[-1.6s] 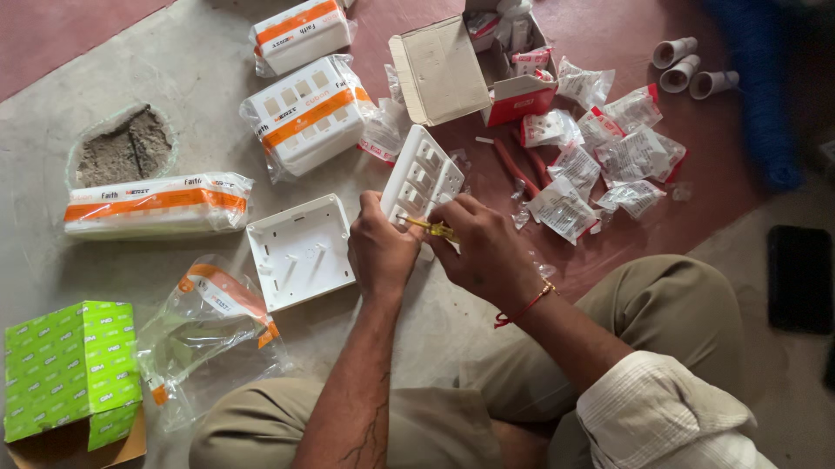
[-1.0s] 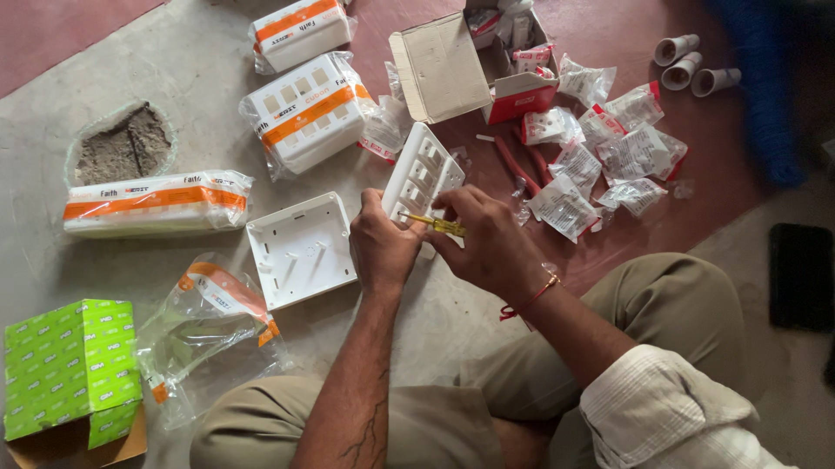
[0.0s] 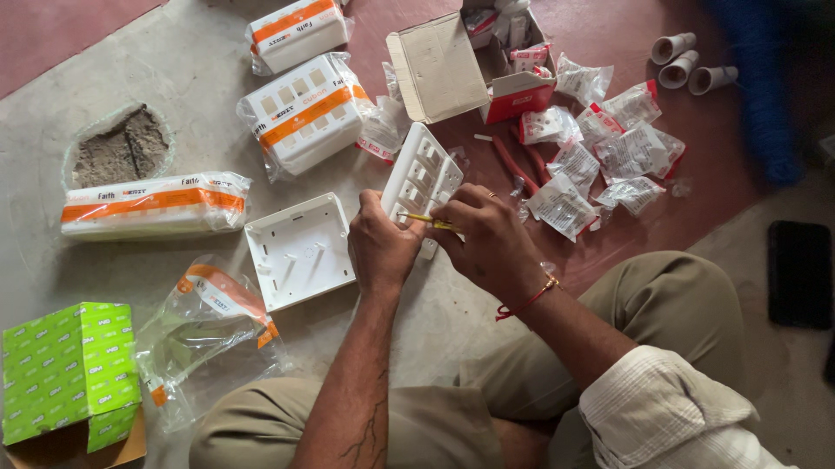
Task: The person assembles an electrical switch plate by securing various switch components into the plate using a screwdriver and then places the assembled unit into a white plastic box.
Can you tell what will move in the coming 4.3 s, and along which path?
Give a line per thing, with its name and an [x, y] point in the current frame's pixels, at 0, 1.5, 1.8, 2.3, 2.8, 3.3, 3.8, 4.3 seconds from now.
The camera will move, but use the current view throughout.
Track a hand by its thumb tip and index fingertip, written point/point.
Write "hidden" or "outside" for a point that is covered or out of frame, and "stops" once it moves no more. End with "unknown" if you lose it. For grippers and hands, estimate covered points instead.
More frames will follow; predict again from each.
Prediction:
yellow screwdriver: [437, 223] [428, 223] [432, 227] [424, 220] [421, 227] [420, 224] [451, 219] [425, 218]
left hand: [423, 216]/[389, 201] [422, 209]/[385, 204] [423, 208]/[385, 208] [424, 208]/[387, 211] [425, 208]/[388, 212] [420, 213]/[388, 202] [406, 203]/[397, 193] [367, 197]/[382, 196]
right hand: [427, 234]/[436, 218] [417, 229]/[439, 233] [421, 234]/[440, 219] [423, 218]/[448, 242] [420, 236]/[443, 238] [431, 238]/[438, 226] [439, 229]/[451, 214] [403, 244]/[415, 210]

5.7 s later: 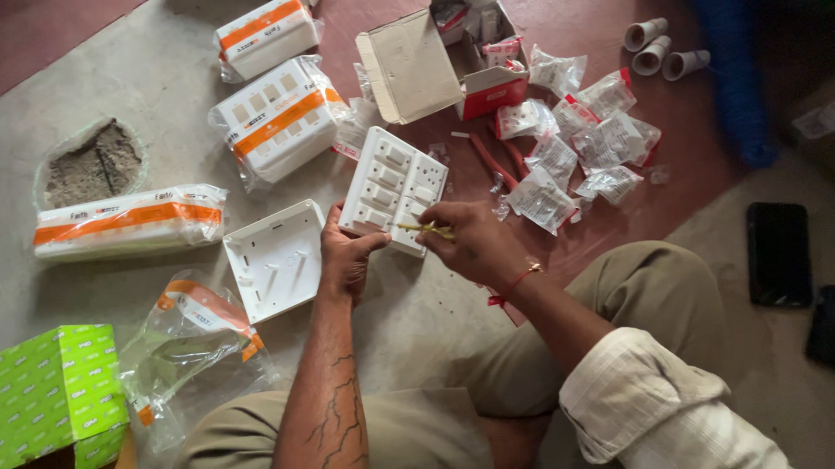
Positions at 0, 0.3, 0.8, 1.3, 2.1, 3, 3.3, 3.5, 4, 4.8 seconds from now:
yellow screwdriver: [434, 231] [431, 228] [430, 226] [407, 230] [402, 226] [412, 229] [400, 225] [401, 225] [398, 224] [403, 237]
left hand: [388, 235]/[362, 196] [388, 234]/[363, 196] [388, 234]/[364, 196] [392, 232]/[368, 197] [392, 232]/[368, 199] [395, 231]/[370, 199] [394, 231]/[373, 201] [376, 214]/[373, 197] [362, 207]/[370, 195] [366, 196]/[376, 192]
right hand: [419, 238]/[421, 221] [419, 237]/[422, 220] [420, 236]/[423, 221] [406, 236]/[425, 239] [402, 235]/[428, 229] [400, 234]/[421, 225] [402, 226]/[427, 230] [402, 239]/[421, 227] [398, 227]/[428, 229] [396, 251]/[407, 227]

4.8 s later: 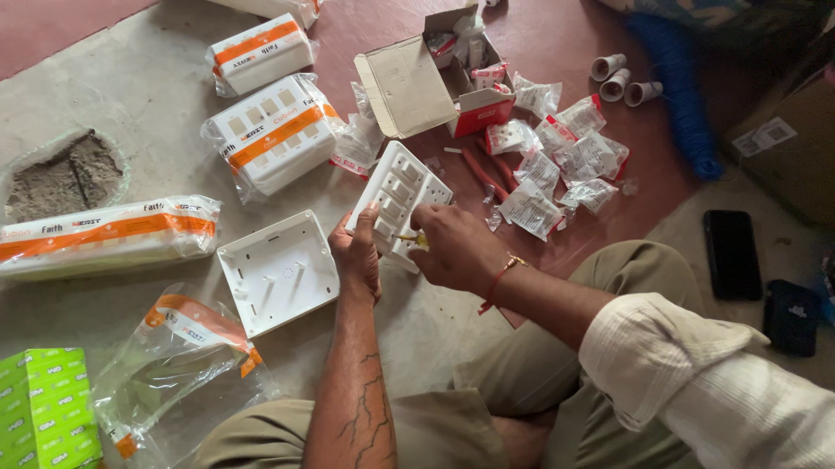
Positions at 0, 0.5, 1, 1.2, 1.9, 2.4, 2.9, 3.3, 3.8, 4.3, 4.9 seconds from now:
left hand: [370, 207]/[376, 204] [384, 205]/[386, 203] [394, 208]/[391, 202] [396, 208]/[391, 202] [392, 210]/[389, 203] [386, 206]/[382, 205] stops
right hand: [411, 252]/[419, 230] [409, 246]/[425, 236] [408, 248]/[434, 249] [414, 244]/[433, 238] [416, 253]/[426, 243] [418, 254]/[426, 245] [411, 253]/[434, 248] [417, 248]/[439, 247] [406, 231]/[425, 240] [412, 249]/[426, 246] [413, 250]/[430, 251]

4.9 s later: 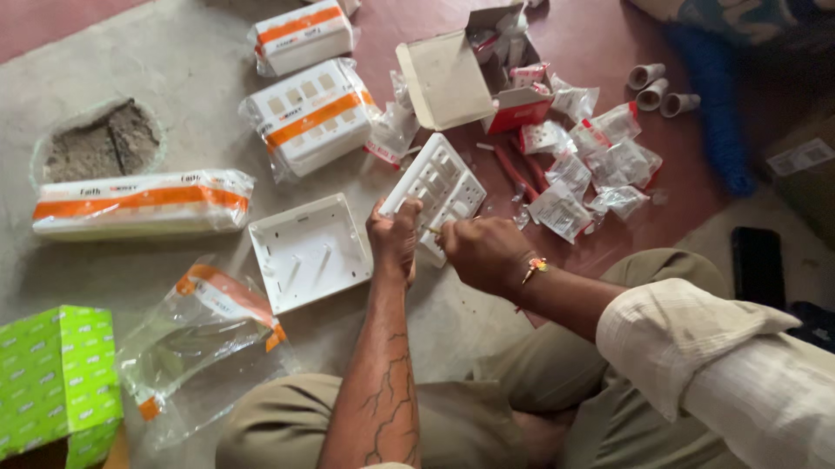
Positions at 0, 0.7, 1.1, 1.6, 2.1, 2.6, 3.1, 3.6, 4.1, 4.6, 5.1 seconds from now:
yellow screwdriver: [437, 233] [442, 238] [436, 231] [436, 232] [436, 232] [433, 234] [431, 235] [453, 233] [449, 218] [429, 216] [425, 213]
left hand: [415, 202]/[411, 199] [410, 203]/[405, 201] [412, 205]/[408, 202] [411, 204]/[408, 204] [402, 203]/[400, 201] [407, 205]/[404, 201] [408, 204]/[405, 203] [412, 209]/[392, 198] [431, 218]/[407, 195] [429, 212]/[407, 191] [429, 210]/[409, 192]
right hand: [442, 241]/[458, 243] [440, 250]/[451, 239] [451, 238]/[470, 236] [444, 240]/[464, 242] [438, 242]/[448, 240] [456, 248]/[454, 240] [436, 244]/[452, 242] [435, 238]/[447, 230] [439, 225]/[445, 212] [448, 232]/[434, 217] [440, 232]/[439, 219]

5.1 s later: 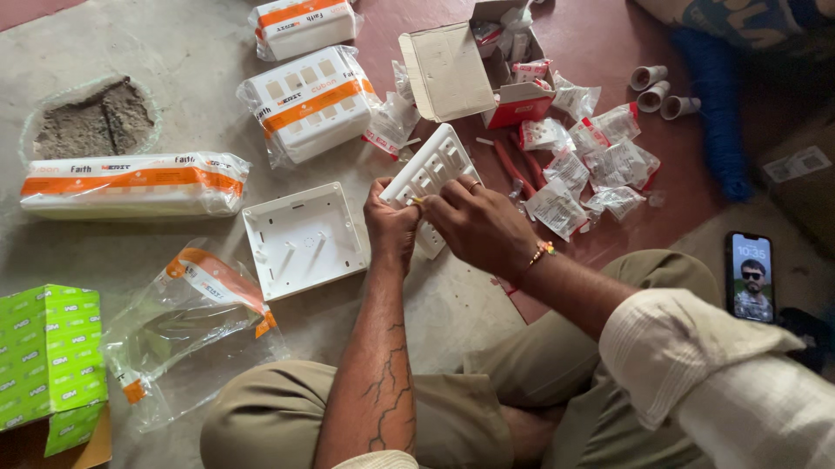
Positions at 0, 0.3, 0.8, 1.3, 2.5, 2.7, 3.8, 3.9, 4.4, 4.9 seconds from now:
yellow screwdriver: [419, 202] [420, 200] [424, 201] [430, 204] [429, 208] [437, 211] [421, 201] stops
right hand: [432, 222]/[432, 208] [443, 218]/[436, 204] [438, 209]/[444, 204] [434, 212]/[453, 214] [431, 221]/[442, 219] [429, 217]/[441, 203] [442, 216]/[441, 201] [444, 215]/[441, 198] [432, 197]/[440, 207] [435, 214]/[444, 201]

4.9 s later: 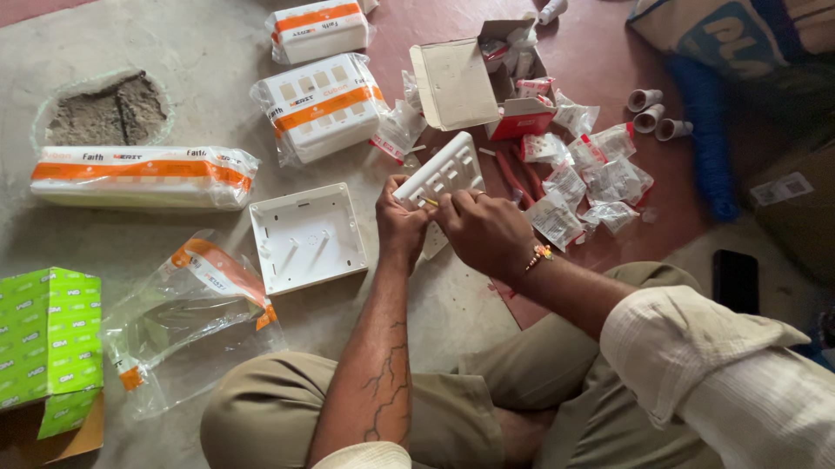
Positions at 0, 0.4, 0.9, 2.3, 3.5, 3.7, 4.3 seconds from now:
yellow screwdriver: [432, 203] [432, 207] [430, 204] [464, 239] [452, 233] [435, 227] [435, 232]
left hand: [435, 206]/[418, 184] [436, 208]/[419, 188] [438, 203]/[415, 185] [400, 177]/[403, 191] [400, 174]/[406, 192] [403, 175]/[404, 198] [409, 179]/[409, 203]
right hand: [440, 217]/[448, 205] [441, 200]/[441, 226] [449, 225]/[441, 209] [451, 243]/[453, 231] [437, 231]/[452, 233] [434, 240]/[452, 239] [439, 234]/[453, 255]

